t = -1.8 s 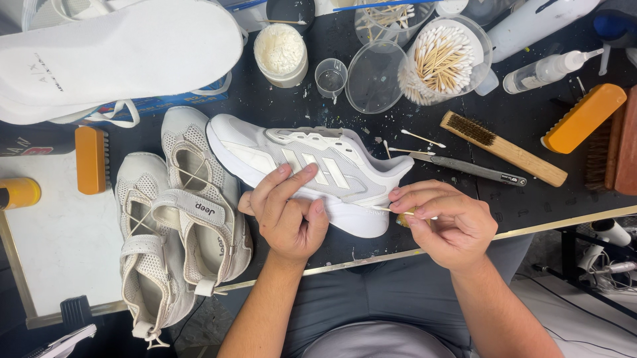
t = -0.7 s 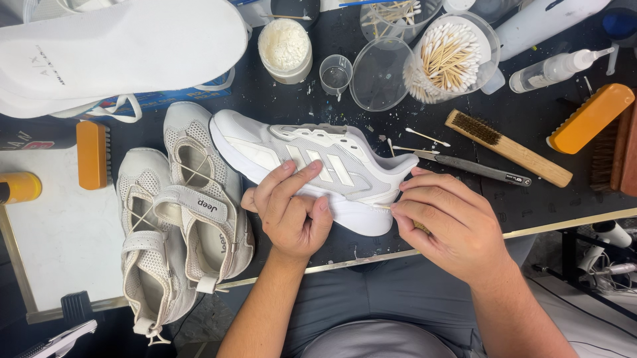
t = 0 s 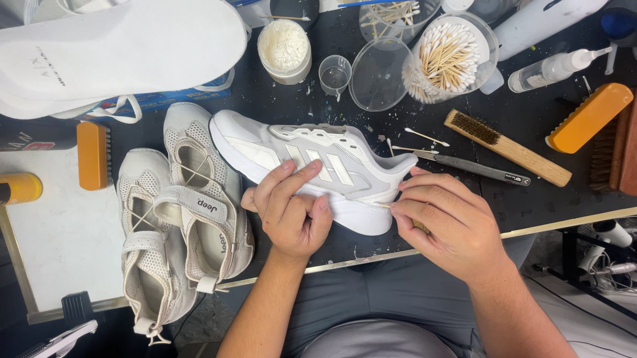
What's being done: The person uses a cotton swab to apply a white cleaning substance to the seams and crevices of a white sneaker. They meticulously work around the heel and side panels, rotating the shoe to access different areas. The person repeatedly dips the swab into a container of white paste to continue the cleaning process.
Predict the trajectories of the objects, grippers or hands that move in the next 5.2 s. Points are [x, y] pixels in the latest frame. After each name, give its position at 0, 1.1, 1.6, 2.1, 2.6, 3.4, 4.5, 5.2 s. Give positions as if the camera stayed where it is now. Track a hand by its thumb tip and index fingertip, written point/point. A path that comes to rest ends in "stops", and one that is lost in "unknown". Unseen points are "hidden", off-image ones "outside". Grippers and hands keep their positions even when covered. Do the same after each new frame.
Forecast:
wooden cotton swab: [396, 209] [395, 208] [399, 208] [400, 208] [396, 206] [440, 205] [408, 206] [410, 206]
right hand: [392, 212]/[396, 203] [393, 211]/[398, 203] [396, 209]/[399, 203] [397, 209]/[400, 204] [392, 208]/[399, 202] [428, 209]/[435, 197] [399, 210]/[414, 202] [399, 209]/[415, 201]

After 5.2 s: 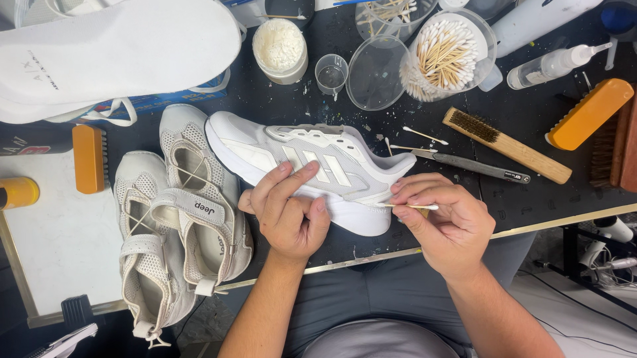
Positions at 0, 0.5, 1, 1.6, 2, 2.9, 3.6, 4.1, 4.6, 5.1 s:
wooden cotton swab: [408, 206] [409, 207] [434, 191] [419, 194] [418, 192] [430, 218] [414, 227] [431, 215] [416, 229] [416, 230]
left hand: [323, 195]/[314, 214] [323, 195]/[314, 214] [323, 197]/[314, 215] [319, 205]/[304, 212] [319, 208]/[312, 209] [364, 183]/[367, 168] [352, 173]/[357, 157] stops
right hand: [397, 209]/[413, 201] [402, 210]/[418, 202] [430, 199]/[434, 187] [419, 201]/[417, 192] [418, 199]/[416, 190] [426, 217]/[418, 212] [415, 225]/[409, 221] [421, 216]/[416, 215] [418, 226]/[415, 224] [418, 224]/[413, 223]

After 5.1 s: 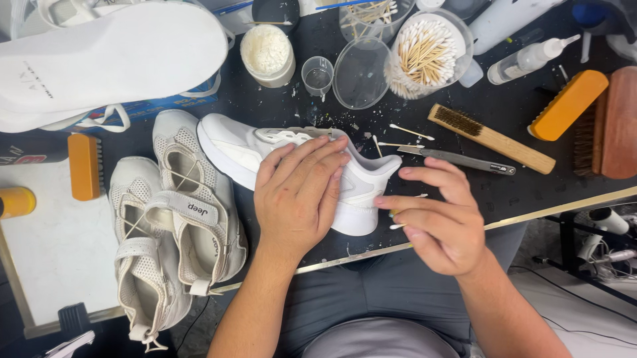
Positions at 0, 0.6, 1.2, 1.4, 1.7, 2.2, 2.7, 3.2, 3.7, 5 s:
white and grey striped sneaker: [297, 171] [295, 177] [301, 179] [300, 183] [294, 195] [323, 253] [320, 261] [318, 260] [317, 261] [312, 259]
wooden cotton swab: [405, 223] [410, 207] [400, 207] [403, 215] [414, 229] [405, 190] [362, 183] [349, 188] [346, 194] [317, 62]
left hand: [340, 168]/[345, 155] [331, 182]/[332, 170] [285, 194]/[242, 168] [284, 183]/[245, 159] [289, 191]/[237, 155] [339, 258]/[294, 169] [332, 266]/[317, 174] [323, 273]/[315, 173] [325, 273]/[315, 174] [293, 265]/[299, 173]
right hand: [407, 217]/[402, 216] [416, 209]/[407, 208] [410, 210]/[396, 211] [413, 216]/[398, 219] [422, 226]/[409, 231] [404, 196]/[401, 186] [361, 188]/[363, 176] [346, 197]/[347, 185] [341, 203]/[342, 186] [318, 69]/[321, 64]

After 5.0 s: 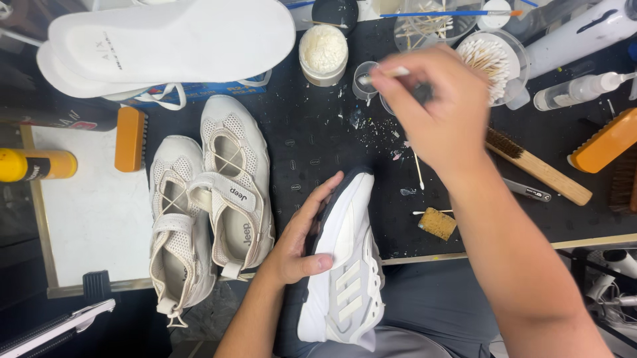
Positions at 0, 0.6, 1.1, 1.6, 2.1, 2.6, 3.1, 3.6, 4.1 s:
wooden cotton swab: [383, 75] [335, 45] [392, 115] [375, 192] [371, 193] [370, 193] [394, 183] [370, 206] [371, 199]
right hand: [383, 81]/[387, 77] [334, 53]/[337, 45] [394, 119]/[396, 114] [373, 197]/[373, 185] [368, 200]/[368, 188] [367, 199]/[368, 187] [380, 195]/[377, 178] [374, 216]/[367, 201] [376, 209]/[369, 195]

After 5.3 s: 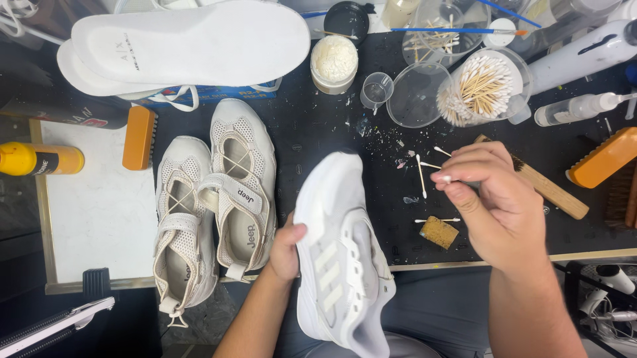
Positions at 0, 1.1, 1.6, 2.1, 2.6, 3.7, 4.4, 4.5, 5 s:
white and grey striped sneaker: [340, 255] [322, 264] [325, 254] [326, 252] [325, 253] [328, 247] [327, 243] [325, 242] [321, 238]
wooden cotton swab: [445, 180] [444, 216] [428, 220] [406, 225] [400, 227] [345, 57] [381, 73] [401, 114] [396, 203]
left hand: [302, 226]/[338, 181] [313, 209]/[393, 234] [312, 199]/[384, 216] [312, 201]/[380, 214] [314, 201]/[380, 212] [298, 202]/[352, 183] [297, 198]/[352, 178] [297, 194]/[351, 176] [298, 188]/[354, 187]
right hand: [441, 186]/[440, 177] [457, 218]/[444, 214] [428, 226]/[430, 218] [401, 233]/[404, 220] [394, 233]/[400, 221] [344, 63]/[347, 58] [382, 77]/[386, 73] [404, 118]/[406, 115] [398, 205]/[397, 198]

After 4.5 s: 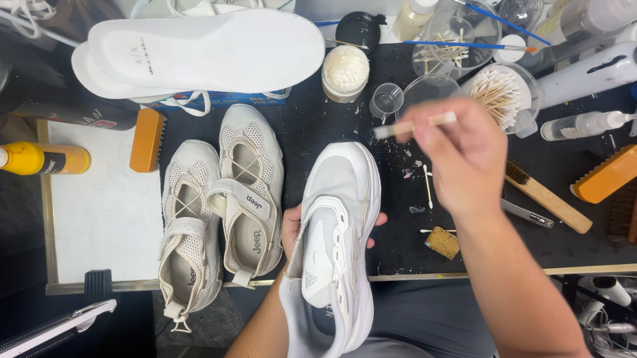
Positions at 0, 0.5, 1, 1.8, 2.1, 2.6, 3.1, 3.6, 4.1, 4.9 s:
white and grey striped sneaker: [332, 249] [329, 244] [327, 244] [326, 244] [328, 244] [329, 245] [328, 247] [327, 247] [329, 250] [354, 249]
wooden cotton swab: [414, 125] [406, 213] [394, 216] [394, 215] [391, 217] [385, 218] [386, 217] [407, 206] [397, 217] [434, 261]
left hand: [306, 200]/[359, 183] [306, 194]/[362, 193] [311, 197]/[364, 199] [311, 199]/[367, 202] [310, 196]/[366, 196] [308, 199]/[363, 196] [307, 201]/[361, 199] [298, 202]/[363, 194] [302, 200]/[359, 192] [347, 212]/[397, 215]
right hand: [417, 129]/[420, 126] [409, 215]/[408, 208] [396, 220]/[393, 210] [396, 217]/[393, 209] [390, 223]/[385, 205] [386, 224]/[384, 213] [386, 222]/[386, 212] [401, 211]/[405, 202] [396, 222]/[398, 215] [430, 258]/[439, 252]

